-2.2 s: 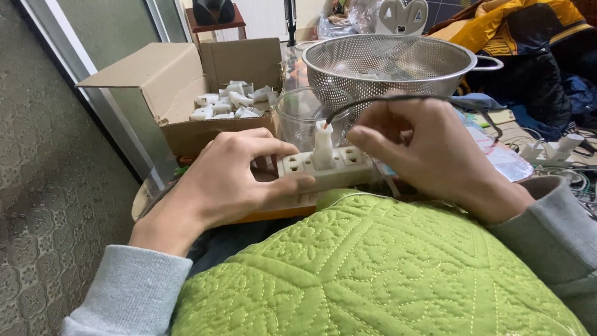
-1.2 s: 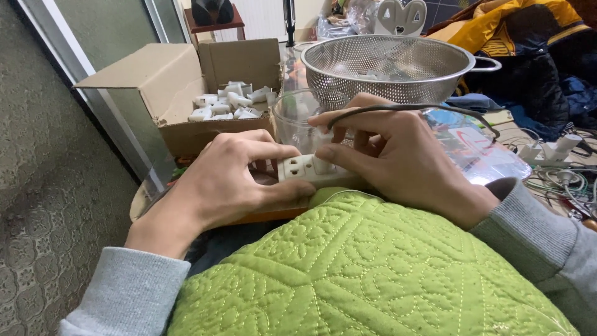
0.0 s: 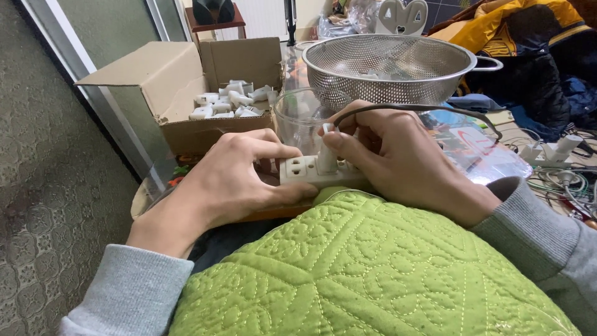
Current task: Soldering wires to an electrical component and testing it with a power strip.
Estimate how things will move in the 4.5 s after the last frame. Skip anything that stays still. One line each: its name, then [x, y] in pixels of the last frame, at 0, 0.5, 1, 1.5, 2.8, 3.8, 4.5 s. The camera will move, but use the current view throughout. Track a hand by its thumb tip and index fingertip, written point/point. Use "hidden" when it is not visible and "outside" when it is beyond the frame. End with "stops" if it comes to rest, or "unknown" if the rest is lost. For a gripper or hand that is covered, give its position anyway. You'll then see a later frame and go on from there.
white two-pin plug with dark cord: [327, 149] [327, 148] [329, 141] [368, 95] [347, 49] [303, 54] [320, 63]
left hand: [315, 203]/[299, 155] [315, 201]/[297, 156] [311, 202]/[297, 156] [313, 202]/[296, 157] [333, 50]/[339, 63] [299, 68]/[300, 36] [309, 61]/[316, 40]
right hand: [331, 140]/[333, 133] [334, 143]/[331, 131] [326, 158]/[328, 124] [371, 101]/[364, 87] [334, 75]/[345, 34] [425, 56]/[429, 61] [399, 158]/[400, 144]

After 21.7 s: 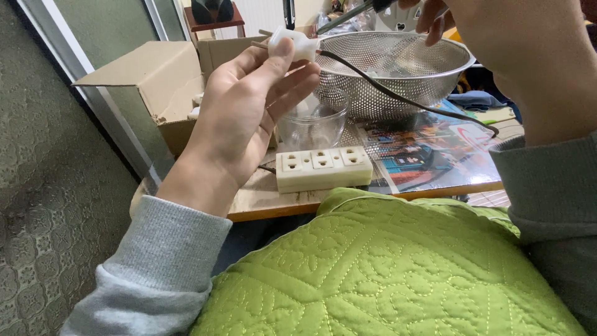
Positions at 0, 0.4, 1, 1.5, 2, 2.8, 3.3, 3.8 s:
white two-pin plug with dark cord: [293, 46] [281, 47] [289, 49] [293, 50] [286, 50] [290, 40] [290, 30] [291, 35]
left hand: [282, 50]/[294, 45] [267, 42]/[287, 37] [269, 47]/[287, 61] [281, 61]/[295, 53] [279, 57]/[291, 48] [279, 47]/[298, 35] [278, 49]/[288, 43] [282, 52]/[288, 47]

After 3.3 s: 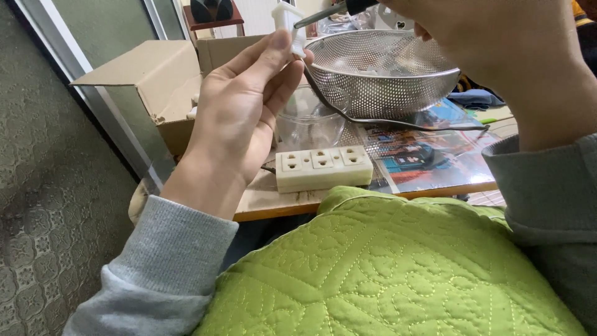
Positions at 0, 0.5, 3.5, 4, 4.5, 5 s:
white two-pin plug with dark cord: [290, 28] [291, 33] [304, 56] [305, 67] [308, 77] [313, 80]
black-handled screwdriver: [361, 5] [364, 11] hidden [371, 32] [371, 34] [373, 41]
left hand: [278, 47]/[288, 42] [282, 51]/[288, 46] [297, 61]/[303, 70] [300, 66]/[306, 76] [306, 69]/[309, 68] [318, 78]/[307, 67]
right hand: outside/[406, 16] [422, 9]/[441, 30] unknown

